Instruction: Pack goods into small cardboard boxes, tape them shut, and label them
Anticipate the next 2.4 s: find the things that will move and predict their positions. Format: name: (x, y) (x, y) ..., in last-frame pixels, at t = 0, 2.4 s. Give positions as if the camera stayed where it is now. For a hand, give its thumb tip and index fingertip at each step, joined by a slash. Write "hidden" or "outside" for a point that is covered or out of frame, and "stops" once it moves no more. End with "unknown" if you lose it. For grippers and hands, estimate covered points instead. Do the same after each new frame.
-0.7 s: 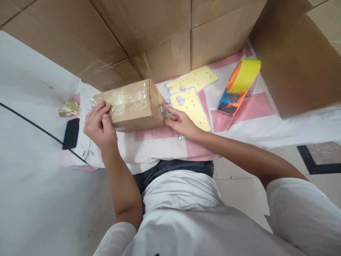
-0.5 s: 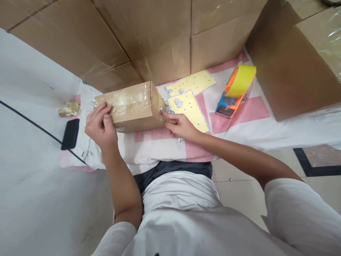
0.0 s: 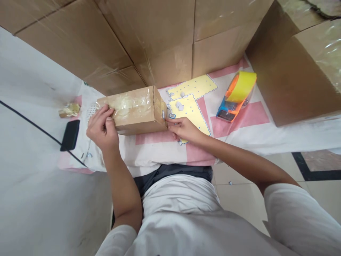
small taped cardboard box: (133, 111) outside
right hand: (169, 128)/(163, 118) (314, 149)/outside

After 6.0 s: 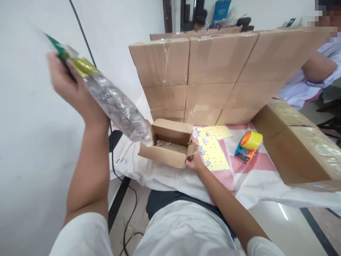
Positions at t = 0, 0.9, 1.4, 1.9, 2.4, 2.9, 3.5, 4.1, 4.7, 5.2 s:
silver and green foil packet: (104, 92) (171, 142) (171, 142) (171, 142) (171, 142) hidden hidden hidden hidden hidden
orange and blue tape dispenser with yellow roll: (249, 146) (249, 146) (249, 146) (249, 146) (249, 146) (249, 146) (249, 146) (243, 145) (238, 144) (239, 140)
left hand: (74, 61)/(85, 75) (149, 123)/(149, 116) (157, 137)/(158, 137) (157, 147)/(153, 131) (150, 151)/(155, 141) (151, 136)/(147, 125) (171, 150)/(170, 136) (180, 142)/(174, 131) (233, 151)/(231, 156) (234, 161)/(231, 160)
right hand: (181, 160)/(191, 135) (179, 160)/(190, 136) (182, 158)/(185, 141) (184, 157)/(185, 141) (185, 156)/(182, 144) (193, 138)/(193, 124) (210, 147)/(211, 137) (245, 136)/(241, 136) (254, 136)/(233, 142) (262, 127)/(243, 136)

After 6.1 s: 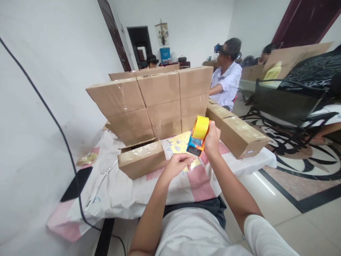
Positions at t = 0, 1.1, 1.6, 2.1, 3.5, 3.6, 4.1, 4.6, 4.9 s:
orange and blue tape dispenser with yellow roll: (198, 136) (197, 159) (198, 160) (199, 160) (208, 141) stops
strip of clear tape: hidden hidden hidden hidden (158, 137) (153, 136) (119, 150) (125, 152) (137, 149)
left hand: (195, 159)/(196, 161) (202, 175)/(200, 181) (200, 173)/(198, 177) (200, 179)/(200, 184) (152, 163)/(142, 154) (136, 162)/(132, 158) (116, 154)/(109, 147) (124, 158)/(111, 149) (124, 160)/(128, 155)
right hand: (211, 120)/(203, 128) (196, 148)/(197, 152) unknown

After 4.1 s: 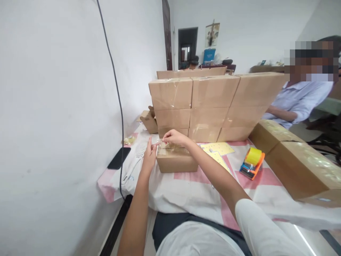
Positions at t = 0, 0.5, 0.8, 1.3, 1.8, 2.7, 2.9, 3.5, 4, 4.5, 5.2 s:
strip of clear tape: (158, 143) (161, 146) (174, 147) (179, 149) stops
small white label sticker: hidden hidden hidden (208, 155) (202, 151) (198, 157) (196, 158) (196, 158) (195, 160) (198, 162) (196, 159)
left hand: (155, 146)/(150, 137) (160, 151)/(151, 140) (161, 153)/(165, 150) (161, 152)/(164, 147) stops
right hand: (163, 141)/(164, 145) (162, 145)/(164, 140) (189, 139)/(188, 140) (211, 157)/(206, 154) (202, 153)/(200, 153) unknown

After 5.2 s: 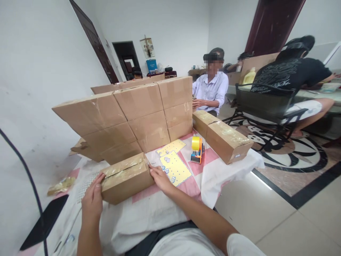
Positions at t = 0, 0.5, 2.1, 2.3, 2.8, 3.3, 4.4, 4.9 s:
small cardboard box with gapped top seam: (127, 178) (127, 178) (126, 179) (126, 178) (127, 178) (127, 176) (172, 185) (286, 183)
strip of clear tape: (124, 169) (124, 169) (124, 169) (124, 169) (124, 169) (124, 169) (174, 169) (299, 169)
left hand: (99, 184)/(105, 175) (97, 184)/(105, 176) (97, 184)/(105, 176) (98, 184)/(105, 176) (97, 184)/(105, 175) (96, 185)/(105, 175) (116, 181)/(118, 164) (134, 180)/(130, 167)

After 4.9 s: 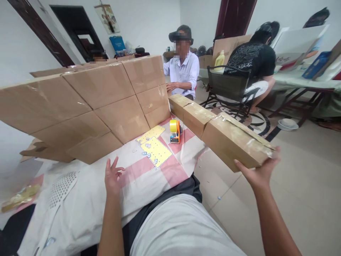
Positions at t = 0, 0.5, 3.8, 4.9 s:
small cardboard box with gapped top seam: (237, 142) (218, 133) (198, 123) (198, 123)
open empty cardboard box: (43, 151) (43, 151) hidden (54, 198)
strip of clear tape: (245, 130) (223, 125) hidden hidden
small white label sticker: hidden hidden (170, 153) (170, 161)
right hand: (232, 162)/(278, 147) (216, 150)/(245, 136) (172, 156)/(169, 155) (171, 160)/(170, 160)

